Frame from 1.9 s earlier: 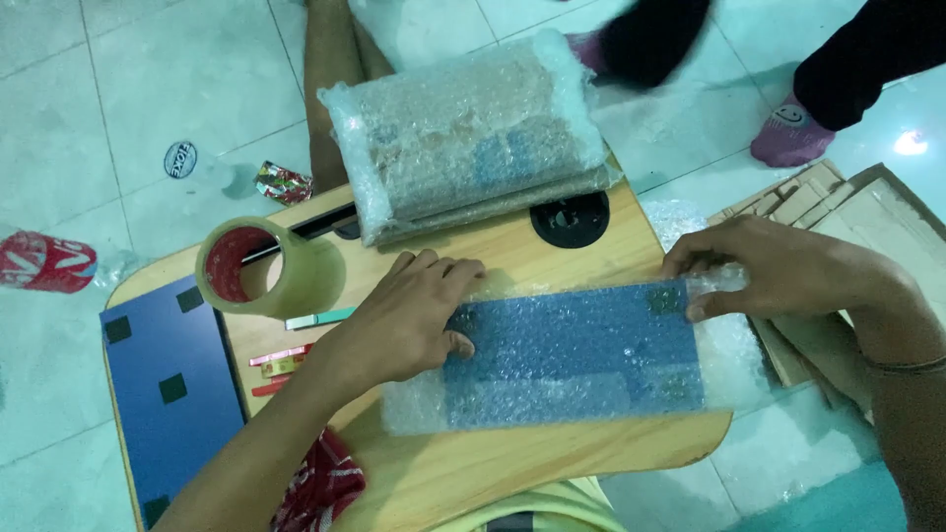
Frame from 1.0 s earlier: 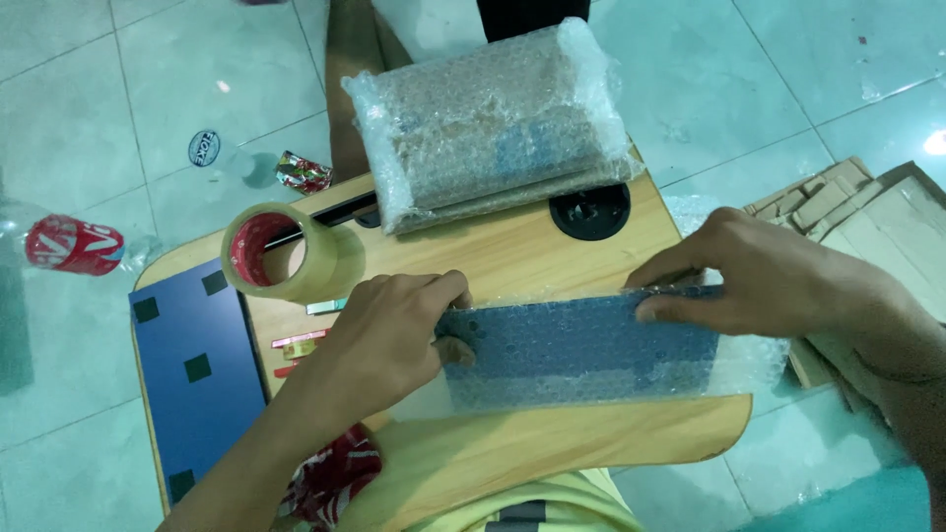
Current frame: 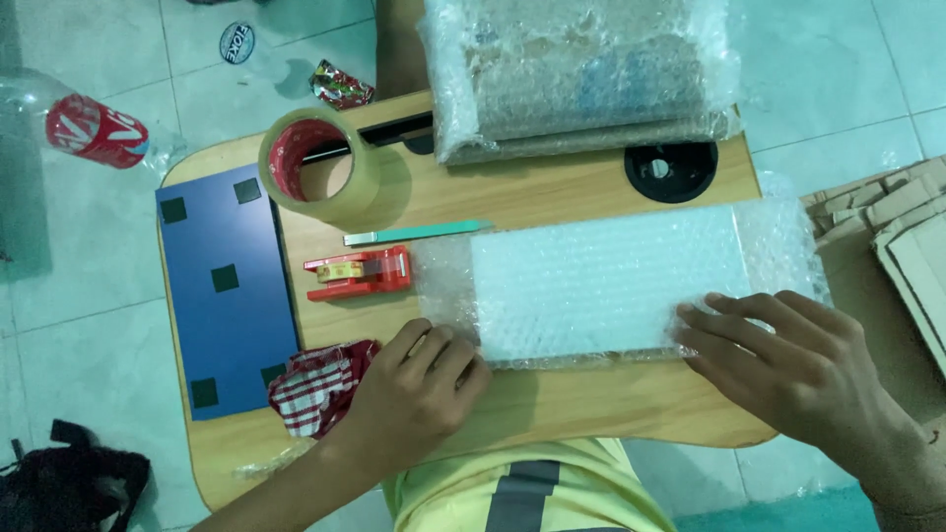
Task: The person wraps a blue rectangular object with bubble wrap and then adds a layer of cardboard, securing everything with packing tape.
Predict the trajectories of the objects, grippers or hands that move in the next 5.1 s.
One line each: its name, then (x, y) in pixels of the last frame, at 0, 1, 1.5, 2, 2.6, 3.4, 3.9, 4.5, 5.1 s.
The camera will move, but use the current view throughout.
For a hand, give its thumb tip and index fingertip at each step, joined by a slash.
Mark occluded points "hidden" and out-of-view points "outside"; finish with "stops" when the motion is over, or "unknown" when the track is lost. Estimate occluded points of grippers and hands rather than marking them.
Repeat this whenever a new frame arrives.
red tape dispenser: (359, 273) (359, 273) (345, 286) (372, 287) (373, 276) (388, 285) (376, 282) (364, 266) (353, 255)
left hand: (471, 351)/(471, 361) (448, 419)/(441, 408) (355, 310)/(341, 260) (368, 296)/(366, 265) (366, 294)/(349, 244) (386, 314)/(361, 255) (370, 307)/(350, 252) (363, 306)/(348, 225) (484, 370)/(488, 313)
right hand: (688, 345)/(677, 331) (667, 412)/(668, 357) (562, 345)/(560, 301) (402, 311)/(405, 290) (439, 281)/(455, 295) (449, 291)/(448, 298) (484, 275)/(470, 284) (526, 279)/(509, 260) (505, 367)/(499, 223)

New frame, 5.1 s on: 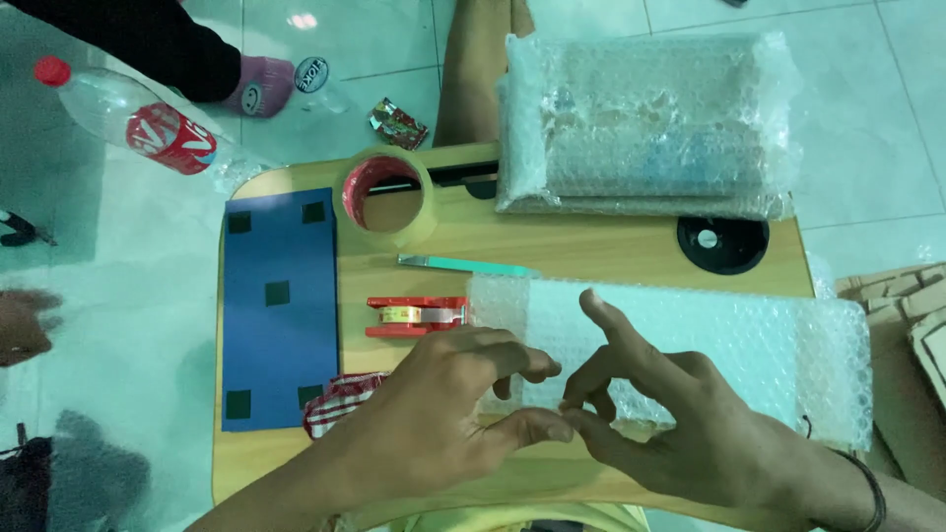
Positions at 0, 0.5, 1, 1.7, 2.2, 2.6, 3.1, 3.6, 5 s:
blue board in bubble wrap: (665, 352) (649, 341) (651, 358) (683, 341) (684, 339) (689, 341) (692, 341) (694, 347) (700, 346)
left hand: (570, 433)/(562, 372) (453, 365)/(451, 385) (399, 394)/(410, 390) (545, 483)/(583, 381) (537, 489)/(574, 378) (547, 463)/(579, 372) (558, 419)/(560, 365) (575, 363)/(583, 370) (582, 334)/(582, 354)
right hand: (575, 428)/(594, 294) (586, 448)/(567, 347) (593, 425)/(571, 388) (624, 400)/(591, 357) (618, 395)/(585, 364) (626, 397)/(591, 351) (625, 380)/(597, 348) (626, 392)/(586, 353) (696, 350)/(617, 312)

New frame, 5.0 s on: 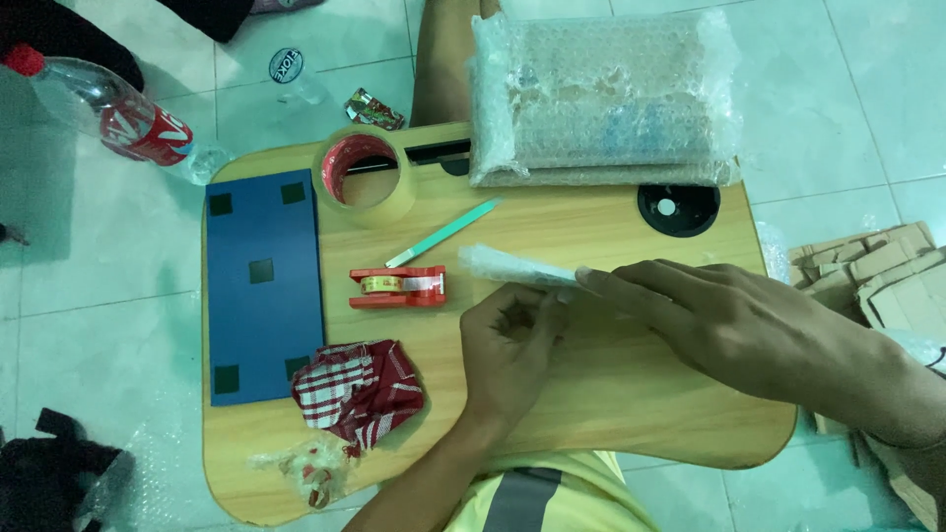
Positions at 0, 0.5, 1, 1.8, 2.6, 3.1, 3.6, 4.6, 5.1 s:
red tape dispenser: (398, 287) (398, 287) (398, 287) (398, 287) (418, 276) (476, 272) (465, 246) (469, 252) (463, 254)
left hand: (561, 298)/(561, 318) (581, 300)/(572, 328) (574, 297)/(569, 326) (563, 300)/(554, 343) (413, 296)/(414, 242) (460, 293)/(476, 239) (426, 254)/(457, 219) (451, 274)/(459, 236) (444, 272)/(448, 232)
right hand: (669, 306)/(593, 269) (660, 332)/(594, 282) (664, 333)/(603, 278) (661, 329)/(600, 274) (596, 418)/(581, 337) (547, 316)/(537, 244) (472, 255)/(474, 253) (502, 249)/(505, 267) (499, 245)/(502, 265)

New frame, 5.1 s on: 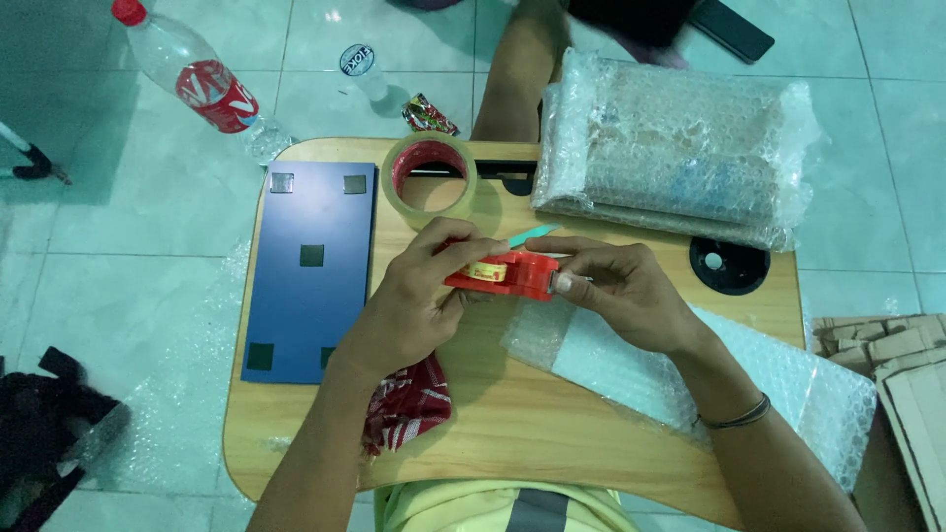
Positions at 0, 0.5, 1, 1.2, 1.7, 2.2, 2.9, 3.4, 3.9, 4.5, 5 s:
red tape dispenser: (501, 273) (508, 270) (510, 270) (509, 270) (507, 269) (511, 264) (511, 267) (512, 269) (495, 261) (469, 274) (462, 287)
strip of clear tape: hidden hidden hidden hidden hidden hidden hidden hidden hidden (605, 270) (585, 279)
left hand: (491, 290)/(504, 252) (499, 284)/(514, 237) (507, 283)/(519, 237) (506, 284)/(521, 236) (504, 289)/(513, 238) (505, 283)/(519, 233) (508, 285)/(521, 233) (509, 288)/(522, 237) (497, 284)/(502, 226) (485, 314)/(462, 242) (604, 323)/(584, 258)
right hand: (552, 274)/(547, 293) (555, 273)/(555, 298) (561, 276)/(558, 301) (559, 278)/(558, 300) (558, 274)/(553, 299) (564, 270)/(566, 288) (561, 274)/(568, 291) (566, 278)/(567, 289) (612, 286)/(591, 300) (686, 328)/(604, 280) (652, 357)/(603, 299)

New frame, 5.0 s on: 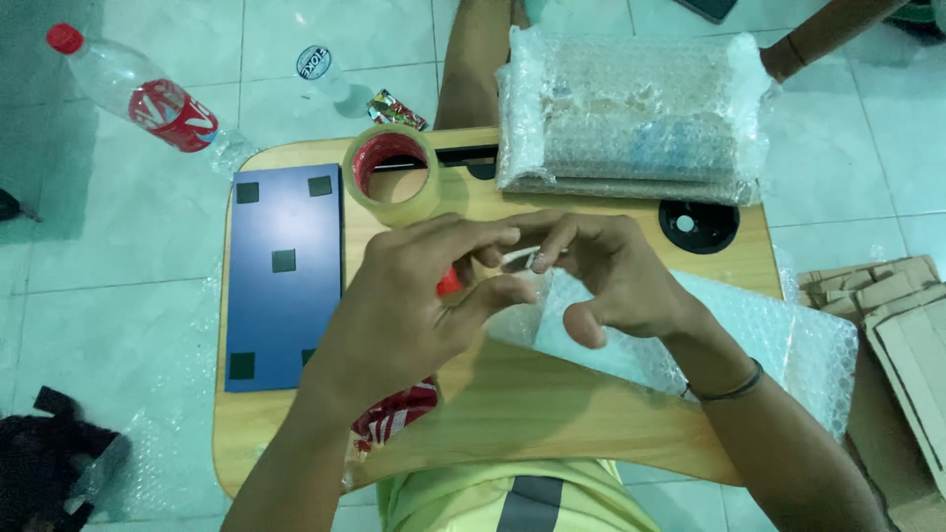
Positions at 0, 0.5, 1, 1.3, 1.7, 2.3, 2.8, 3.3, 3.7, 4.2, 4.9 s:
blue board in bubble wrap: (665, 337) (665, 337) (665, 337) (658, 341) (662, 340) (656, 323) (672, 314) (659, 317) (664, 316) stops
strip of clear tape: (519, 257) (571, 300) (623, 343) (657, 372) (627, 362) (602, 345) (582, 331) (740, 365) (713, 367) (729, 377) (720, 366)
left hand: (535, 299)/(519, 236) (564, 258)/(564, 270) (559, 307)/(544, 299) (638, 372)/(627, 371) (621, 366)/(613, 365) (585, 356)/(578, 348) (575, 358)/(560, 338) (714, 530)/(714, 373) (672, 479)/(690, 369) (659, 508)/(702, 387) (662, 482)/(691, 370)
right hand: (588, 327)/(541, 275) (656, 359)/(577, 260) (711, 425)/(695, 288) (698, 424)/(688, 332) (708, 423)/(706, 352) (731, 407)/(722, 323) (747, 388)/(749, 349) (731, 390)/(732, 349) (731, 382)/(744, 346) (730, 390)/(751, 344) (723, 386)/(732, 349)

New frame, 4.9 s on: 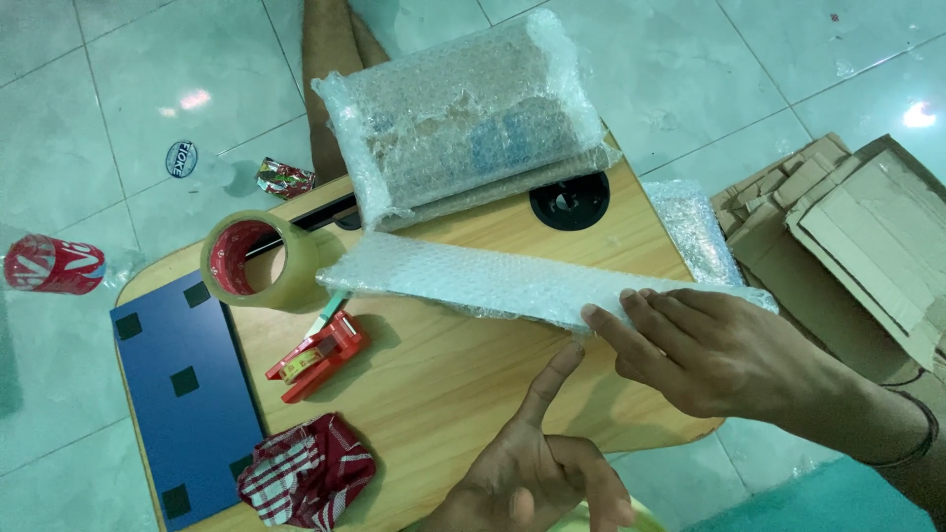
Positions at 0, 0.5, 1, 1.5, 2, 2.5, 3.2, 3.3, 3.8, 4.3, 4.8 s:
blue board in bubble wrap: (544, 290) (543, 288) (536, 280) (508, 266) (496, 281) (525, 276) (393, 344) stops
red tape dispenser: (316, 355) (316, 355) (316, 355) (316, 355) (316, 355) (307, 328) (227, 340) (229, 339) (234, 331) (245, 328) (243, 327)
left hand: (518, 490)/(575, 343) (566, 359)/(575, 352) (565, 318)/(564, 338) (561, 296)/(543, 325) (499, 403)/(464, 426) (305, 358)/(274, 319) (197, 363)/(175, 330) (207, 358)/(178, 329) (191, 359)/(176, 331) (236, 351)/(204, 319) (220, 357)/(188, 326)
right hand: (613, 346)/(595, 313) (614, 354)/(594, 315) (624, 343)/(584, 316) (620, 353)/(584, 303) (598, 350)/(583, 318) (594, 356)/(580, 305) (251, 398)/(212, 331) (230, 392)/(227, 329) (246, 343)/(275, 331) (269, 317)/(297, 324) (280, 317)/(301, 313)

